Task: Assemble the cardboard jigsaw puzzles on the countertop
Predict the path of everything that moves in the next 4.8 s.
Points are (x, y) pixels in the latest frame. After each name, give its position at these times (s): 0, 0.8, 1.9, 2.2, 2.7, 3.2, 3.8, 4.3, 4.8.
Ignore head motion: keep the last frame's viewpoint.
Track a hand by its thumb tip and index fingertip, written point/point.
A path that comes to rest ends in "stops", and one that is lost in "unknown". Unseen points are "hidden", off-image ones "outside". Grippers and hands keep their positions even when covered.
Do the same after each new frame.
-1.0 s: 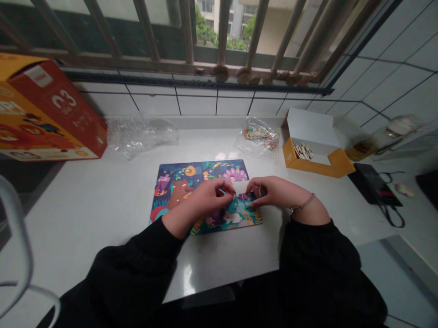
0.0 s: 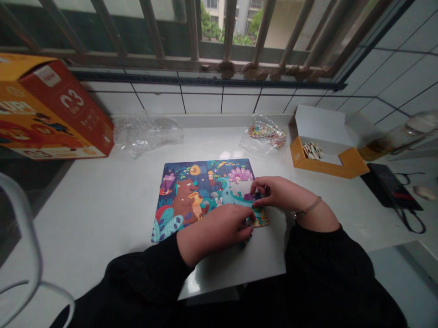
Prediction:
left hand: (249, 230)/(254, 227) (237, 195)/(237, 186) (174, 181)/(171, 176) (173, 180)/(169, 177) (187, 185)/(179, 177) (213, 195)/(212, 185) (214, 197)/(212, 187) stops
right hand: (254, 206)/(252, 196) (242, 206)/(237, 190) (240, 195)/(234, 194) (243, 193)/(236, 193) (244, 194)/(242, 181) (240, 193)/(242, 183) (236, 196)/(240, 183) (239, 195)/(237, 180) (241, 184)/(247, 182)

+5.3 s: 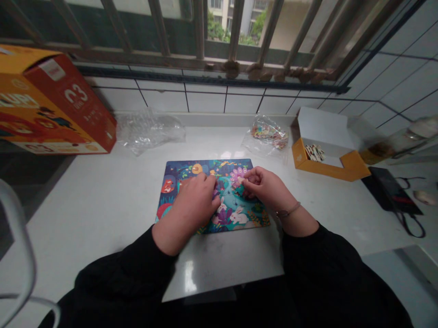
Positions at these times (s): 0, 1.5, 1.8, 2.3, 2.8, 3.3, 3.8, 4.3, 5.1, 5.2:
purple puzzle piece: hidden hidden hidden hidden hidden hidden hidden (215, 184) (230, 179) (232, 179)
left hand: (216, 195)/(215, 189) (216, 195)/(215, 189) (216, 195)/(214, 189) (217, 195)/(214, 189) (217, 195)/(215, 189) (217, 196)/(215, 189) (217, 196)/(216, 189) (220, 190)/(219, 184) (224, 183)/(223, 174) (226, 184)/(225, 176)
right hand: (240, 181)/(244, 180) (240, 185)/(243, 189) (240, 182)/(244, 191) (241, 185)/(243, 184) (238, 189)/(236, 184) (237, 191)/(234, 183) (247, 181)/(243, 180) (248, 182)/(244, 184) (242, 181)/(240, 173) (237, 183)/(237, 173)

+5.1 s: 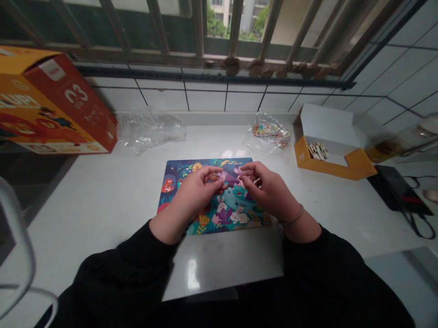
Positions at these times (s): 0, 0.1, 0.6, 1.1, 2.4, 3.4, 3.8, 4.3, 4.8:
colorful animal jigsaw puzzle: (212, 195) (212, 195) (212, 195) (212, 195) (212, 194) (197, 180) (193, 163) (190, 155) (187, 148)
purple puzzle piece: (231, 179) (232, 179) (240, 183) (255, 185) hidden hidden hidden hidden hidden
left hand: (224, 182)/(223, 173) (227, 184)/(225, 175) (233, 187)/(233, 178) (235, 201)/(237, 192) (229, 195)/(228, 173) (197, 169)/(189, 154) (197, 155)/(189, 143) (209, 174)/(205, 153) (210, 179)/(211, 167)
right hand: (243, 180)/(241, 172) (238, 183)/(238, 172) (240, 184)/(242, 180) (256, 181)/(258, 176) (228, 189)/(230, 170) (213, 175)/(219, 156) (210, 160)/(216, 144) (231, 148)/(231, 147) (259, 152)/(257, 153)

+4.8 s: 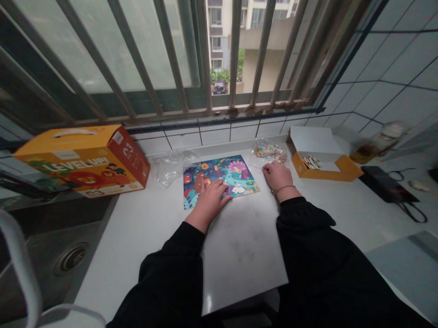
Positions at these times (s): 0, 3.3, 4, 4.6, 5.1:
clear plastic bag: (269, 152) (260, 158) (238, 184) (238, 183) (230, 183)
stack of puzzle pieces: (270, 152) (256, 156) (241, 179) (231, 183) (227, 189)
left hand: (230, 197)/(229, 188) (228, 192)/(228, 183) (213, 182)/(219, 174) (221, 178)/(221, 175) (203, 173)/(207, 168)
right hand: (265, 169)/(264, 170) (248, 159)/(251, 149) (235, 187)/(231, 173) (227, 197)/(225, 169) (226, 200)/(219, 181)

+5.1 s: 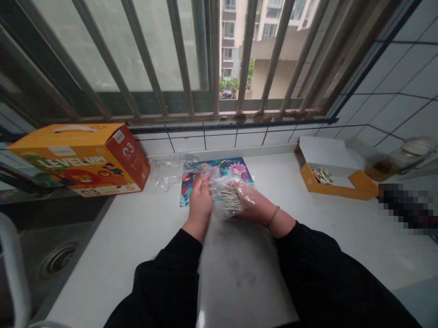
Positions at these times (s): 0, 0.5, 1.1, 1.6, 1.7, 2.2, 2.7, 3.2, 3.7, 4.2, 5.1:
clear plastic bag: (233, 193) (237, 179) (299, 153) (287, 162) stops
stack of puzzle pieces: (229, 199) (224, 225) (277, 166) (225, 209) (223, 213) (228, 215) (228, 212) (227, 217) (225, 221) (231, 226) (231, 226)
left hand: (205, 179)/(209, 174) (210, 177)/(223, 180) (216, 182)/(218, 186) (217, 196)/(217, 189) (222, 213)/(220, 193) (227, 234)/(229, 205) (223, 224)/(225, 198) (218, 216)/(230, 197) (214, 216)/(226, 202) (217, 217)/(230, 201) (216, 219)/(229, 203)
right hand: (227, 211)/(221, 189) (229, 250)/(212, 214) (267, 166)/(277, 158) (222, 225)/(218, 196) (219, 229)/(213, 199) (234, 238)/(225, 201) (237, 207)/(236, 207) (234, 213)/(237, 199) (233, 212)/(229, 201) (232, 216)/(225, 203) (233, 223)/(232, 206)

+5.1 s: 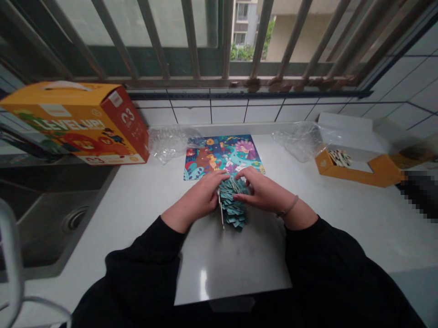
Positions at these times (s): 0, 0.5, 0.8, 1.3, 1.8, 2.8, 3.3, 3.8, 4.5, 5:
stack of puzzle pieces: (233, 201) (231, 203) (231, 202) (230, 198) (229, 195) (230, 192) (231, 188) (231, 184) stops
left hand: (218, 194)/(232, 178) (215, 194)/(231, 180) (215, 194)/(231, 180) (216, 195)/(232, 179) (220, 203)/(231, 177) (226, 201)/(232, 174) (224, 199)/(230, 171) (224, 198)/(228, 168) (224, 195)/(229, 169) (231, 196)/(231, 167)
right hand: (234, 199)/(235, 182) (233, 236)/(226, 191) (236, 224)/(227, 193) (235, 211)/(226, 192) (232, 206)/(227, 189) (234, 204)/(227, 179) (234, 201)/(229, 174) (234, 198)/(232, 171) (234, 195)/(234, 170) (229, 200)/(231, 168)

